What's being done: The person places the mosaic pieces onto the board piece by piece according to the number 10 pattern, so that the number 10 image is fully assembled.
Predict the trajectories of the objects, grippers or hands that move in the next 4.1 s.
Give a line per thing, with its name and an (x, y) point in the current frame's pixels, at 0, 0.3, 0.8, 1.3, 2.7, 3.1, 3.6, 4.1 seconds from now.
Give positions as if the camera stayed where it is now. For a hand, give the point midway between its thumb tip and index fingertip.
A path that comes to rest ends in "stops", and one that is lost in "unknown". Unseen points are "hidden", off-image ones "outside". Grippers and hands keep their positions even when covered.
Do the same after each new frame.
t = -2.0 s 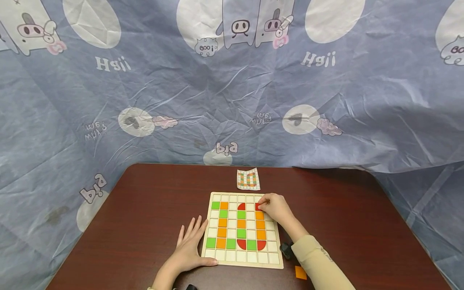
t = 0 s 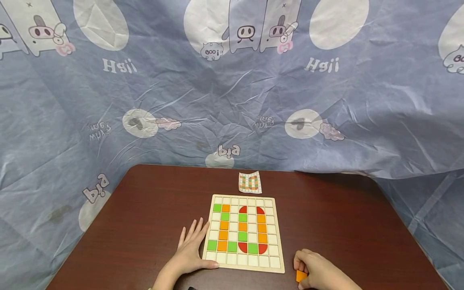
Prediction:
orange square mosaic piece: (302, 276) (302, 277) (300, 279) (288, 252) (253, 206) (251, 209) (251, 210) hidden
right hand: (305, 280) (306, 281) (306, 281) (294, 252) (259, 205) (259, 207) (257, 210) unknown

